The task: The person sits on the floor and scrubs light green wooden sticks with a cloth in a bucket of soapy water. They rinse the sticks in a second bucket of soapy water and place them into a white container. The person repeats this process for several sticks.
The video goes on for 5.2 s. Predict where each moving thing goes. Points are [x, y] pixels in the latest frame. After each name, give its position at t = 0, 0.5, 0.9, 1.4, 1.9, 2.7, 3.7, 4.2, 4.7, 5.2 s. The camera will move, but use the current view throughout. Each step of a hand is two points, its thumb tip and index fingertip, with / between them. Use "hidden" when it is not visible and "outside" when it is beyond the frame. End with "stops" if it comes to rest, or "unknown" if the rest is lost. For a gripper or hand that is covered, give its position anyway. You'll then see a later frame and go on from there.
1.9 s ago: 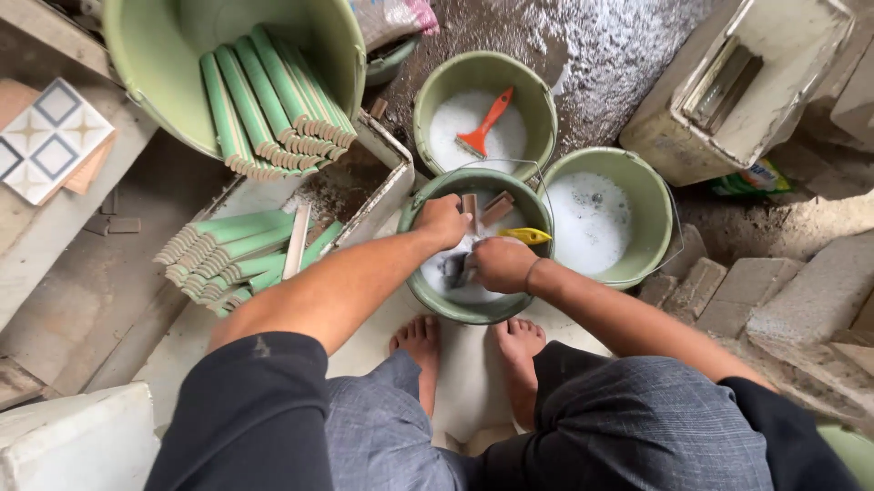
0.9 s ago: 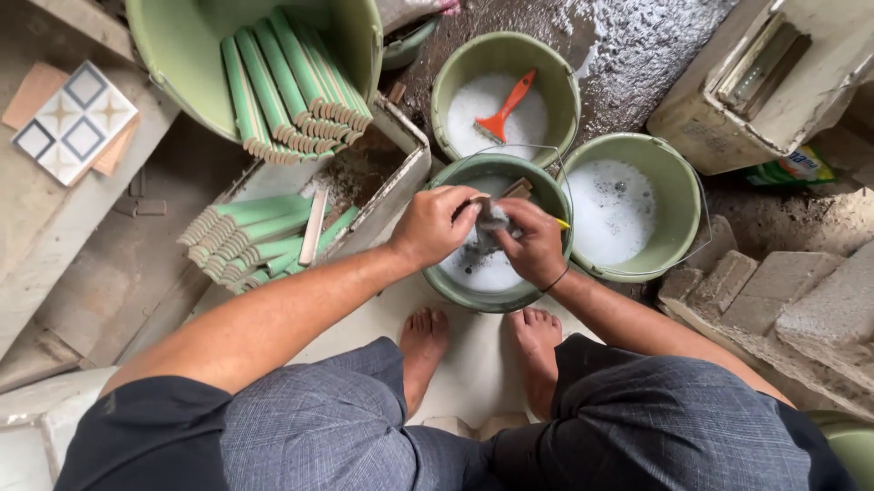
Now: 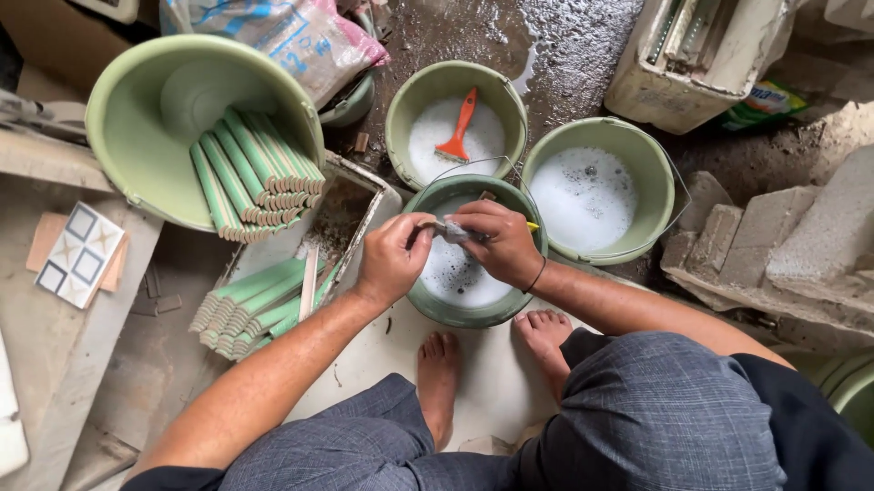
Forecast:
light green stick with tan underside: [440, 228] [442, 228] [437, 216] [435, 211] [408, 206] [461, 217] [423, 239] [426, 239] [453, 235] [468, 230]
wet grey cloth: [455, 230] [457, 232] [468, 237] [471, 242] [470, 251] [479, 229] [485, 223] [488, 218] [489, 212] [482, 215]
left hand: [425, 228]/[431, 223] [428, 225]/[434, 222] [409, 203]/[418, 203] [408, 189]/[412, 187] [366, 178]/[380, 174] [458, 214]/[473, 217] [463, 221]/[466, 229] [465, 220]/[470, 228] [453, 194]/[463, 194] [458, 196]/[463, 190]
right hand: [455, 232]/[446, 220] [460, 236]/[450, 222] [470, 237]/[461, 219] [464, 232]/[460, 217] [467, 246]/[458, 233] [472, 225]/[468, 208] [477, 213]/[471, 224] [481, 208]/[475, 211] [497, 194]/[499, 186] [470, 210]/[474, 202]

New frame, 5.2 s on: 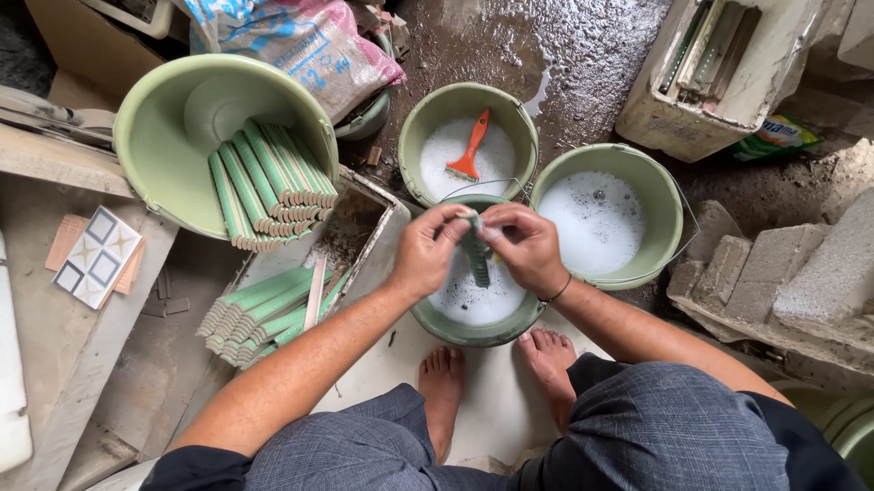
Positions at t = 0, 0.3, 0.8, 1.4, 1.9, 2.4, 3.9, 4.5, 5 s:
light green stick with tan underside: [475, 251] [471, 253] [471, 251] [472, 258] [464, 242] [440, 218] [438, 213] [431, 207] [437, 216]
wet grey cloth: [489, 236] [484, 239] [480, 235] [477, 232] [467, 240] [470, 247] [474, 255] stops
left hand: [467, 218]/[472, 212] [463, 221]/[469, 217] [459, 214]/[464, 208] [457, 222]/[465, 218] [440, 206]/[448, 201] [407, 190]/[416, 186] [402, 178]/[411, 176] [385, 171]/[390, 165] [391, 180]/[384, 175]
right hand: [477, 231]/[482, 223] [477, 236]/[477, 229] [474, 237]/[474, 230] [468, 232]/[470, 227] [465, 243]/[464, 241] [467, 248]/[466, 248] [471, 251]/[471, 254] [479, 253]/[477, 252] [496, 246]/[490, 247]

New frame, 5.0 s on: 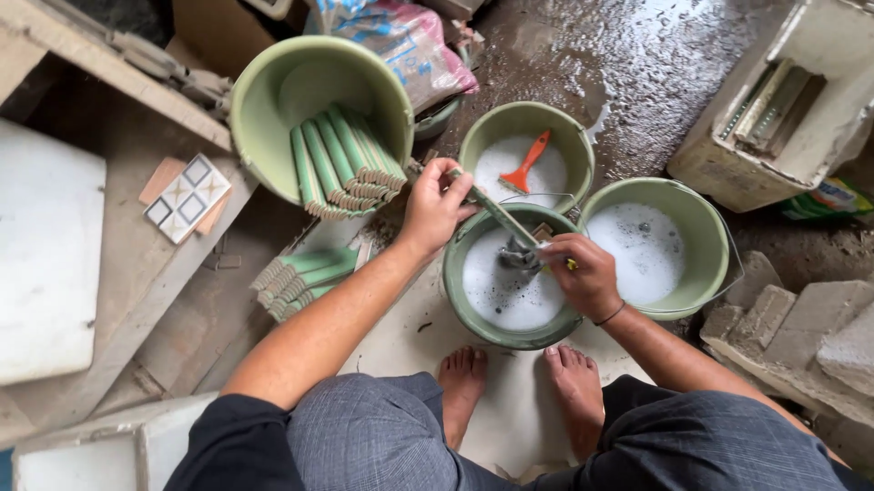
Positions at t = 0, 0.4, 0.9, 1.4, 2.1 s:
light green stick with tan underside: [498, 213] [456, 207] [502, 236] [529, 257] [518, 269]
wet grey cloth: [524, 255] [533, 258] [541, 235] [540, 251] [517, 243]
left hand: [463, 172]/[457, 167] [480, 210]/[465, 204] [507, 308]/[499, 312] [517, 273]/[520, 240] [507, 284]/[520, 253]
right hand: [548, 252]/[542, 251] [552, 249]/[550, 236] [537, 219]/[538, 218] [538, 244]/[544, 238] [537, 232]/[542, 227]

